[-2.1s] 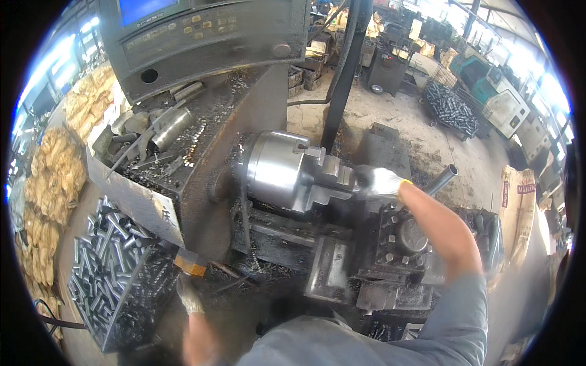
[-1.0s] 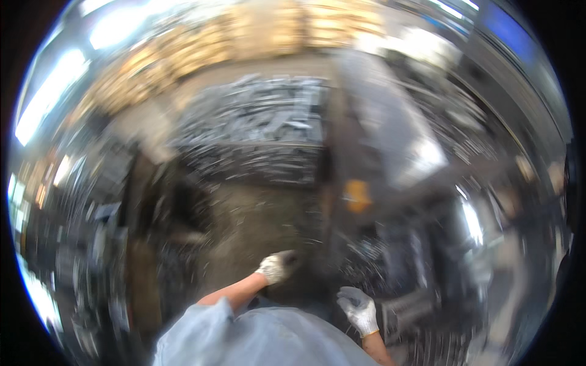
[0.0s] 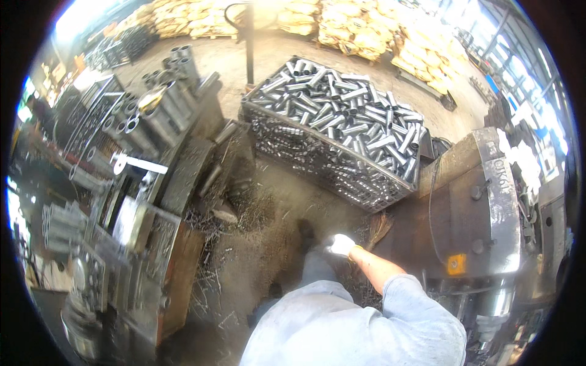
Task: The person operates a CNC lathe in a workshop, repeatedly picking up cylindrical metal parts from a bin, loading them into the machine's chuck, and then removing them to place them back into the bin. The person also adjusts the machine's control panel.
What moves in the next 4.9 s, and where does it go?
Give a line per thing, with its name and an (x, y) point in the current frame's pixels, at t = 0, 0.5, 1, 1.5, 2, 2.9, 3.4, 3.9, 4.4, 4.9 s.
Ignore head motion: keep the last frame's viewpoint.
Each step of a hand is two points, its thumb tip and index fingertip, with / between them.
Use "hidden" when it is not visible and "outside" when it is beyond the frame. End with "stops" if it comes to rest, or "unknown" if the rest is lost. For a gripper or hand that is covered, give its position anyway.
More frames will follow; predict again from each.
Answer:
flared steel tube: (78, 289) (78, 289) (78, 289) (78, 289) (78, 289) (78, 289) (82, 280) (62, 264) (149, 335) (143, 303)
flared steel tube: hidden hidden (364, 138) (255, 222) (144, 357) (111, 318) stops
flared steel tube: hidden hidden (376, 148) (370, 138) (145, 288) (124, 297) stops
steel half sleeve: hidden hidden hidden hidden hidden hidden hidden hidden (145, 344) (115, 342)
left hand: (193, 340)/(197, 341) (314, 192)/(310, 193) (364, 146)/(355, 139) (267, 237)/(246, 239) (159, 344)/(151, 346) (79, 321)/(65, 317) (79, 321)/(65, 317) (75, 318)/(62, 315) (146, 332)/(148, 324) (149, 339)/(149, 333)
right hand: (325, 250)/(325, 245) (380, 151)/(380, 148) (375, 147)/(372, 144) (368, 141)/(367, 133) (161, 300)/(145, 288) (74, 273)/(77, 265) (93, 282)/(92, 269) (69, 243)/(58, 234) (180, 338)/(178, 315) (162, 307)/(146, 295)

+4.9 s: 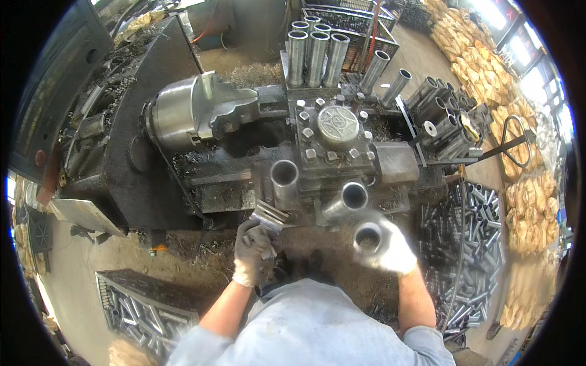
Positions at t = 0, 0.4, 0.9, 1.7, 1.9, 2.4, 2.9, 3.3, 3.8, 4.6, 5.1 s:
flared steel tube: (368, 241) (351, 200) (347, 206) (347, 206) (347, 206) (347, 206) (347, 206) (348, 204) (256, 363) outside outside
flared steel tube: (344, 202) (279, 235) (220, 232) (274, 105) (270, 102) (269, 100) (269, 100) (269, 100) hidden hidden hidden
steel half sleeve: (270, 216) (270, 216) (242, 211) hidden hidden hidden hidden hidden hidden hidden hidden
steel half sleeve: (264, 245) (242, 241) (215, 236) hidden hidden hidden hidden hidden hidden hidden hidden
left hand: (270, 230)/(265, 219) (276, 236)/(257, 215) (188, 213)/(221, 202) (174, 259)/(182, 255) (155, 267)/(164, 264) (142, 258)/(141, 259) (64, 133)/(51, 123) (274, 296)/(267, 292) outside outside/(420, 365) outside
right hand: (354, 250)/(350, 224) (340, 216)/(344, 202) (266, 223)/(276, 214) (287, 121)/(281, 104) (277, 119)/(270, 99) (315, 90)/(310, 68) (412, 195)/(411, 178) (344, 215)/(347, 195) (269, 359)/(261, 349) outside outside

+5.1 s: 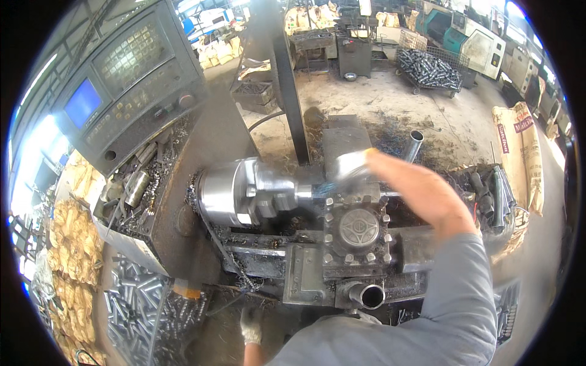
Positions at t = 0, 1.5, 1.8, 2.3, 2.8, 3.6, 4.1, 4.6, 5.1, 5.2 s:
flared steel tube: (313, 191) (292, 288) (359, 336) hidden hidden hidden hidden hidden hidden hidden
flared steel tube: (364, 295) (364, 295) (364, 295) (364, 295) (278, 303) (308, 161) (322, 188) (311, 191) (305, 193) (305, 193)
steel half sleeve: hidden (297, 295) (308, 289) (308, 289) (300, 285) hidden hidden hidden hidden hidden
left hand: (256, 309)/(254, 308) (285, 269)/(296, 269) (277, 278)/(287, 274) (273, 287)/(281, 282) (272, 278)/(291, 285) (239, 253)/(246, 240) (187, 308)/(198, 308) (192, 300)/(199, 299) (178, 158)/(159, 133) (178, 137)/(163, 112)
right hand: (341, 181)/(348, 179) (296, 313)/(309, 307) (362, 359)/(370, 347) (468, 313)/(478, 308) (300, 313)/(291, 289) (337, 163)/(331, 141) (318, 205)/(324, 191) (316, 190)/(311, 164) (312, 293)/(306, 283) (309, 302)/(306, 291)

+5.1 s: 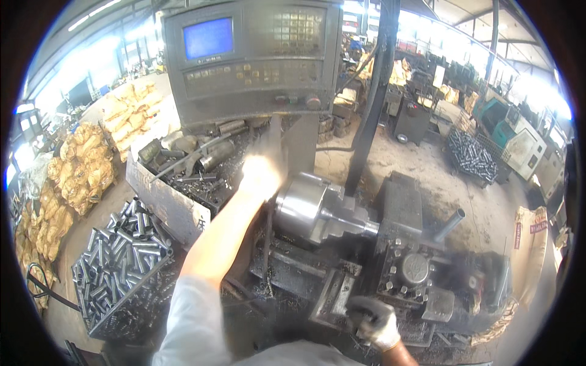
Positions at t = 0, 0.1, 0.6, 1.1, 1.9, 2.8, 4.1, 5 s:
left hand: (280, 149)/(275, 116) (279, 130)/(276, 99) (267, 334)/(263, 327) unknown
right hand: (355, 314)/(353, 305) (344, 323)/(344, 312) (307, 340)/(304, 331) outside unknown

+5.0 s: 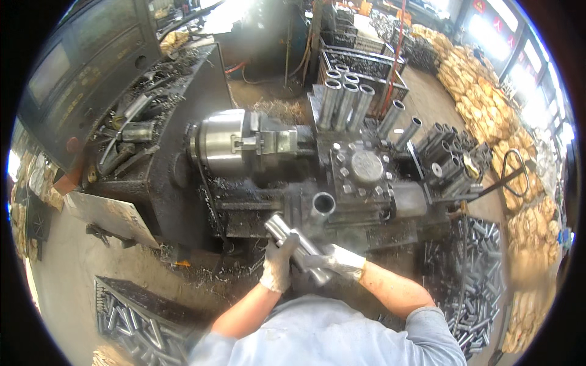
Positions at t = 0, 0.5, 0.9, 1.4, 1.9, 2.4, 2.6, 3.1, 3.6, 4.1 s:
flared steel tube: (320, 210) (320, 210) (295, 204) (259, 213) (318, 132) (305, 145) (306, 144) stops
flared steel tube: (298, 248) (354, 250) (367, 233) stops
steel half sleeve: (304, 245) (298, 240) (298, 240) (273, 215) hidden hidden hidden hidden hidden hidden
steel half sleeve: hidden (281, 263) (269, 246) (253, 222) hidden hidden hidden hidden hidden hidden
left hand: (296, 237)/(295, 230) (280, 244)/(279, 238) (299, 205)/(281, 186) (221, 206)/(252, 195) (244, 152)/(236, 115) (234, 239)/(235, 239) (171, 278)/(184, 280) (170, 273)/(178, 274) (105, 130)/(90, 108) (279, 294)/(274, 291)
right hand: (302, 264)/(298, 258) (336, 259)/(336, 244) (323, 272)/(326, 257) (271, 238)/(281, 224) (339, 132)/(331, 119) (312, 159)/(308, 143) (314, 156)/(312, 147) (328, 131)/(323, 110) (417, 222)/(417, 210) (377, 245)/(380, 216)

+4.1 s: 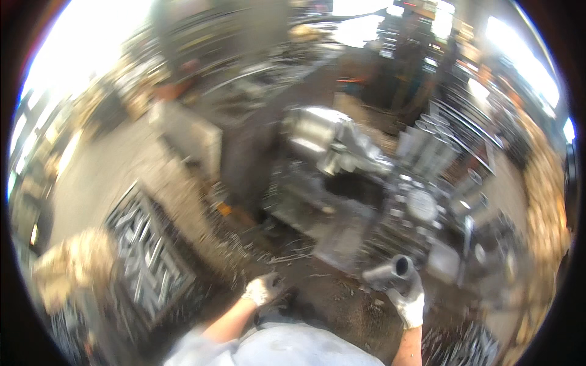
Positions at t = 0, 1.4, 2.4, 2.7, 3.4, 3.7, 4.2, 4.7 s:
flared steel tube: (388, 272) outside hidden hidden hidden hidden hidden hidden
left hand: (283, 284)/(281, 280) outside outside unknown
right hand: (392, 291)/(410, 266) outside unknown

